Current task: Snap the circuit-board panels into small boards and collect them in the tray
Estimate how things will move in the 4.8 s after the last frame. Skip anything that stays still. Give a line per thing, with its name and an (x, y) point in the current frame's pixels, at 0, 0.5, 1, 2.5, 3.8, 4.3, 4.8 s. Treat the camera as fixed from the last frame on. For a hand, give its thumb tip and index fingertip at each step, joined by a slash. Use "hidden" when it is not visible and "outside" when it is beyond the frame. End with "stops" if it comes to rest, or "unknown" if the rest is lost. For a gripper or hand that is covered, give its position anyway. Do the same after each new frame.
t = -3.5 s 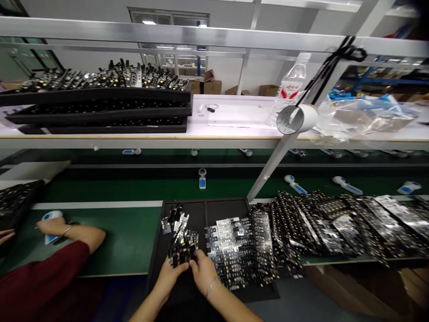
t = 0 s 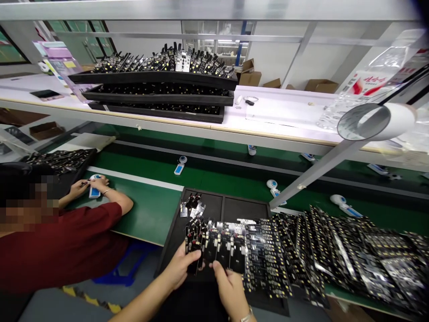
black circuit-board panel: (218, 251) (207, 250) (196, 245) hidden hidden hidden hidden
black circuit-board panel: hidden hidden hidden (205, 248) (213, 259) (206, 249) (202, 241)
left hand: (200, 249)/(201, 242) (205, 255)/(201, 241) (198, 258)/(196, 239) (194, 248)/(198, 242) (199, 254)/(197, 242) (204, 256)/(201, 235) (197, 251)/(192, 232)
right hand: (213, 262)/(207, 268) (210, 258)/(208, 256) (203, 257)/(201, 276) (211, 262)/(206, 246) (227, 271)/(230, 260) (214, 264)/(209, 258) (207, 253)/(209, 266)

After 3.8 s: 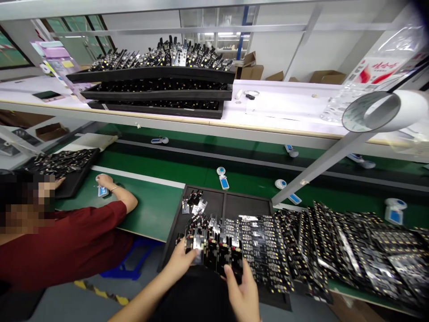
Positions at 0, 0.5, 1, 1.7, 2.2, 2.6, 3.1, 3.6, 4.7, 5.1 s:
black circuit-board panel: (214, 254) (207, 244) (203, 237) (204, 242) (200, 238) hidden hidden hidden hidden hidden
black circuit-board panel: hidden hidden hidden hidden hidden hidden (241, 242) (221, 270) (225, 273) (220, 244)
left hand: (200, 250)/(198, 238) (204, 251)/(202, 231) (198, 247)/(193, 228) (206, 251)/(205, 242) (198, 249)/(196, 230) (183, 249)/(182, 232) (187, 250)/(186, 234) (202, 253)/(210, 229) (204, 255)/(206, 238) (211, 249)/(207, 234)
right hand: (228, 266)/(231, 255) (215, 259)/(210, 253) (209, 248)/(211, 261) (213, 253)/(209, 250) (209, 248)/(213, 229) (229, 258)/(236, 238) (235, 263)/(241, 239) (245, 290)/(230, 273) (235, 284)/(231, 273) (230, 239)/(237, 223)

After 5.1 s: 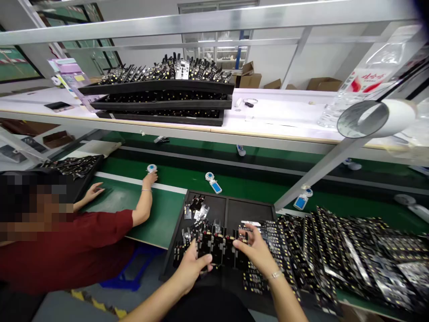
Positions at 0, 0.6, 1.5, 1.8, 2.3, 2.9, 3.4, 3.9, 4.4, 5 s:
black circuit-board panel: (223, 250) (211, 255) (204, 239) hidden hidden hidden hidden hidden hidden hidden
black circuit-board panel: hidden hidden hidden (296, 252) (234, 251) (226, 269) (220, 273) (219, 269) (215, 259) (207, 247)
left hand: (214, 255)/(210, 240) (209, 265)/(206, 244) (196, 244)/(192, 230) (182, 250)/(180, 236) (202, 233)/(213, 236) (199, 257)/(203, 242) (194, 260)/(196, 247) (198, 263)/(197, 244) (205, 260)/(203, 245) (205, 258)/(198, 245)
right hand: (233, 245)/(240, 229) (212, 259)/(213, 256) (208, 246)/(213, 239) (295, 251)/(299, 246) (262, 271)/(246, 255) (254, 266)/(252, 257) (235, 285)/(233, 281) (229, 280)/(230, 272) (222, 268)/(222, 259) (213, 257)/(214, 250)

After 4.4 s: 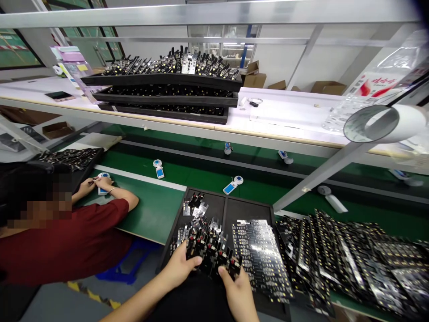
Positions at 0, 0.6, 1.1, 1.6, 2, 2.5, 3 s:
black circuit-board panel: (213, 256) (205, 244) (201, 239) (199, 235) (199, 233) hidden hidden
left hand: (203, 257)/(202, 242) (203, 254)/(196, 241) (199, 246)/(194, 234) (197, 242)/(192, 233) (196, 238)/(192, 229) (193, 222)/(190, 211) (192, 250)/(190, 243)
right hand: (219, 265)/(220, 256) (211, 254)/(212, 248) (211, 246)/(211, 241) (209, 240)/(208, 238) (204, 238)/(204, 237) (238, 229)/(245, 221) (251, 249)/(255, 252)

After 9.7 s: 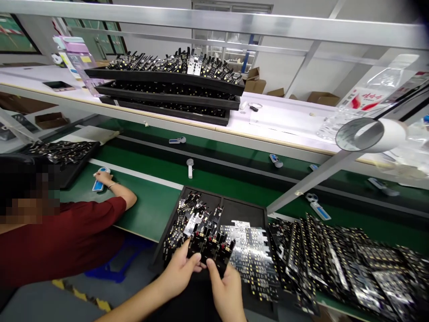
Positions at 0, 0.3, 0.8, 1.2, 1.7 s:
black circuit-board panel: (210, 250) (205, 246) (202, 230) (204, 245) (202, 246)
left hand: (202, 252)/(204, 244) (203, 253)/(202, 243) (197, 233)/(195, 221) (201, 249)/(204, 239) (203, 248)/(201, 238)
right hand: (208, 261)/(204, 257) (209, 259)/(203, 257) (208, 239)/(210, 250) (211, 250)/(208, 245) (207, 253)/(205, 250)

